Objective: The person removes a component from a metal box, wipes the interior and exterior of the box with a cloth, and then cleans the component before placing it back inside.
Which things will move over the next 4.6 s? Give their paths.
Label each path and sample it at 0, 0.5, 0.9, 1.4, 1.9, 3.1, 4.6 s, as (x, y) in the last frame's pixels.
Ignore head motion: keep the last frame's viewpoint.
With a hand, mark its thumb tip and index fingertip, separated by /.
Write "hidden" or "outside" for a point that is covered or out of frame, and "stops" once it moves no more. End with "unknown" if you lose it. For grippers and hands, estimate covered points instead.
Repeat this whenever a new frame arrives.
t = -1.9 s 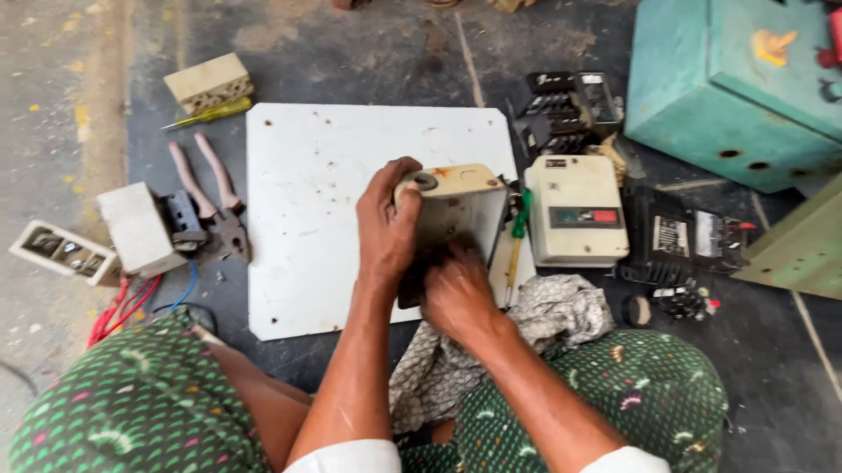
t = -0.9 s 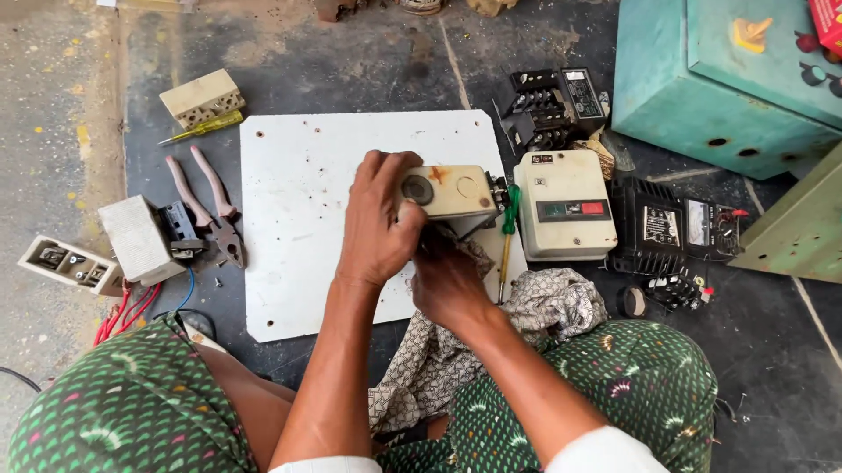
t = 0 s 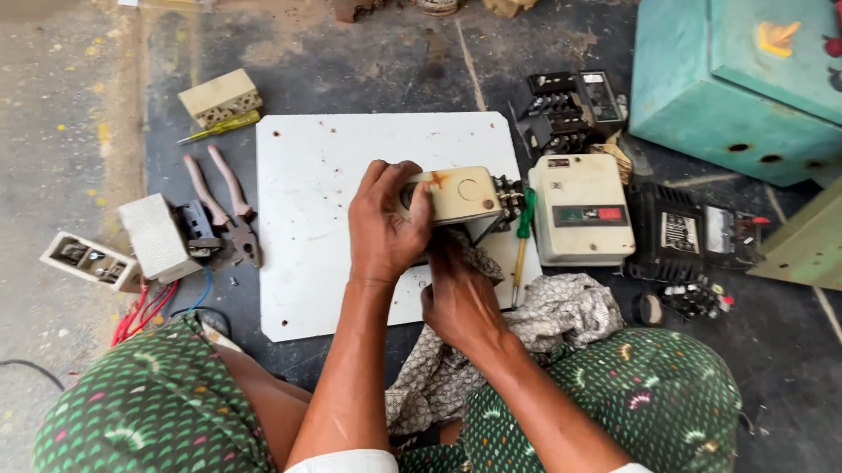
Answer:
left hand: (421, 189)/(417, 171) (415, 184)/(409, 168) (422, 183)/(414, 166) (424, 186)/(419, 171) (425, 186)/(421, 170) (429, 175)/(421, 164) (423, 165)/(423, 164)
right hand: (432, 289)/(435, 238) (441, 287)/(431, 238) (421, 270)/(422, 234) (426, 284)/(418, 239) (431, 270)/(430, 228) (421, 269)/(425, 233) (445, 277)/(435, 259)

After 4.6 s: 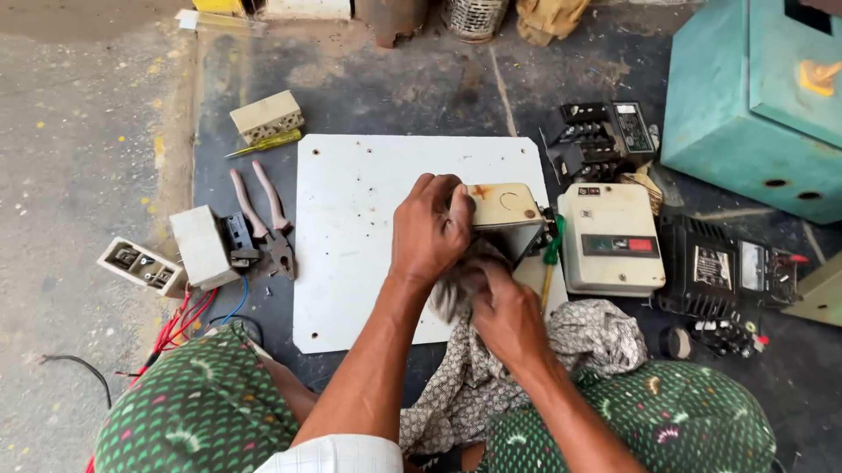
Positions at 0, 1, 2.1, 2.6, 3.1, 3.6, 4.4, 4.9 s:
beige metal box: (489, 226) (478, 224) (451, 236) (434, 212) (442, 211) (423, 189) (421, 223) (438, 222)
grey patterned cloth: (500, 357) (503, 355) (498, 350) (498, 350) (498, 350) (498, 350) (487, 331) (499, 356)
left hand: (461, 188)/(459, 186) (439, 183)/(436, 177) (405, 194)/(412, 221) (399, 215)/(385, 183) (420, 184)/(403, 161) (431, 168)/(380, 162) (380, 168)/(381, 184) (398, 174)/(372, 186)
right hand: (474, 295)/(465, 277) (494, 298)/(477, 303) (500, 201)/(473, 228) (465, 223)/(473, 216) (482, 203)/(457, 220) (484, 231)/(489, 216) (467, 257)/(468, 243) (438, 269)/(417, 246)

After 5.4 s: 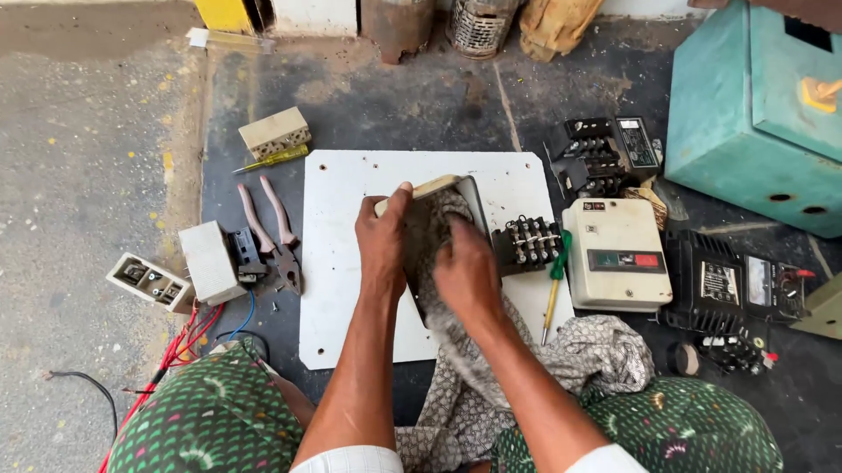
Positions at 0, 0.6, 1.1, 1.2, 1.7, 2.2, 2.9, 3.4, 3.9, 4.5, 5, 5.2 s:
beige metal box: (435, 236) (434, 233) (438, 240) (439, 243) (440, 247) (453, 248) (462, 251) (469, 251) (471, 252) (457, 250) (472, 268) (469, 279)
grey patterned cloth: (489, 355) (490, 352) (488, 355) (486, 357) (493, 350) (497, 375) (497, 377) (499, 378) (501, 374) (498, 356) (499, 367) (491, 369)
left hand: (404, 187)/(398, 200) (404, 189)/(398, 203) (414, 187)/(404, 201) (421, 190)/(408, 204) (430, 187)/(406, 194) (441, 195)/(417, 195) (451, 204)/(428, 199) (461, 209)/(435, 199) (461, 207)/(438, 196) (430, 191)/(424, 200) (432, 212)/(441, 220) (423, 216)/(438, 227)
right hand: (446, 247)/(455, 210) (447, 269)/(454, 212) (456, 260)/(462, 223) (468, 260)/(469, 221) (493, 272)/(484, 223) (498, 309)/(488, 295) (486, 312)/(487, 274) (490, 306)/(482, 275) (485, 304)/(476, 273) (481, 259)/(484, 228) (433, 268)/(451, 226) (450, 268)/(461, 233)

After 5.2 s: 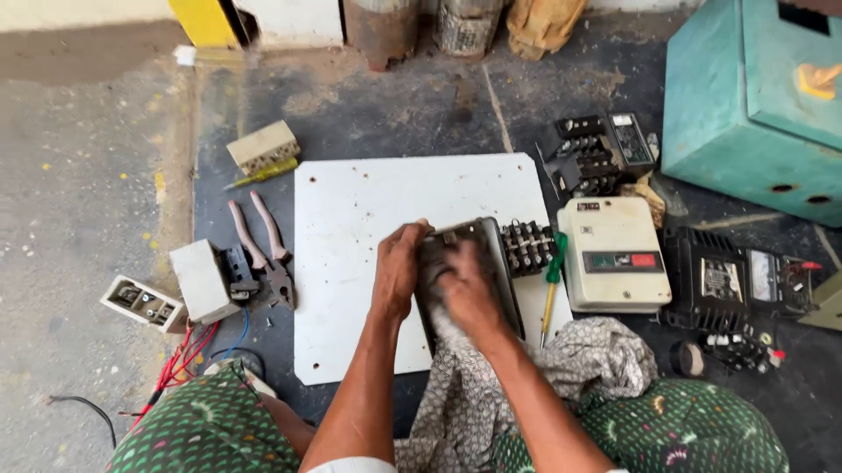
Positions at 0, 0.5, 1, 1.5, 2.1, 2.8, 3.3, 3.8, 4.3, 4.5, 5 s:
beige metal box: (466, 282) (474, 284) (477, 283) (482, 287) (478, 288) (444, 277) (440, 270) (438, 265) (447, 280) stops
grey patterned cloth: (492, 374) (510, 371) (513, 370) (520, 369) (505, 370) (522, 368) (508, 384) (500, 396) (498, 406) (492, 399) (492, 399)
left hand: (416, 221)/(433, 231) (411, 231)/(437, 237) (414, 230)/(437, 238) (426, 232)/(447, 237) (429, 232)/(444, 233) (411, 201)/(403, 212) (413, 193)/(409, 196) (409, 203)/(405, 197) (412, 225)/(408, 204) (425, 234)/(413, 200) (492, 302)/(497, 273)
right hand: (447, 273)/(458, 235) (431, 283)/(429, 244) (432, 280)/(456, 249) (468, 255)/(477, 237) (463, 251)/(464, 271) (546, 324)/(561, 296) (488, 362)/(499, 341) (455, 390)/(476, 355) (462, 426)/(467, 395) (495, 363)/(494, 354) (534, 312)/(558, 280)

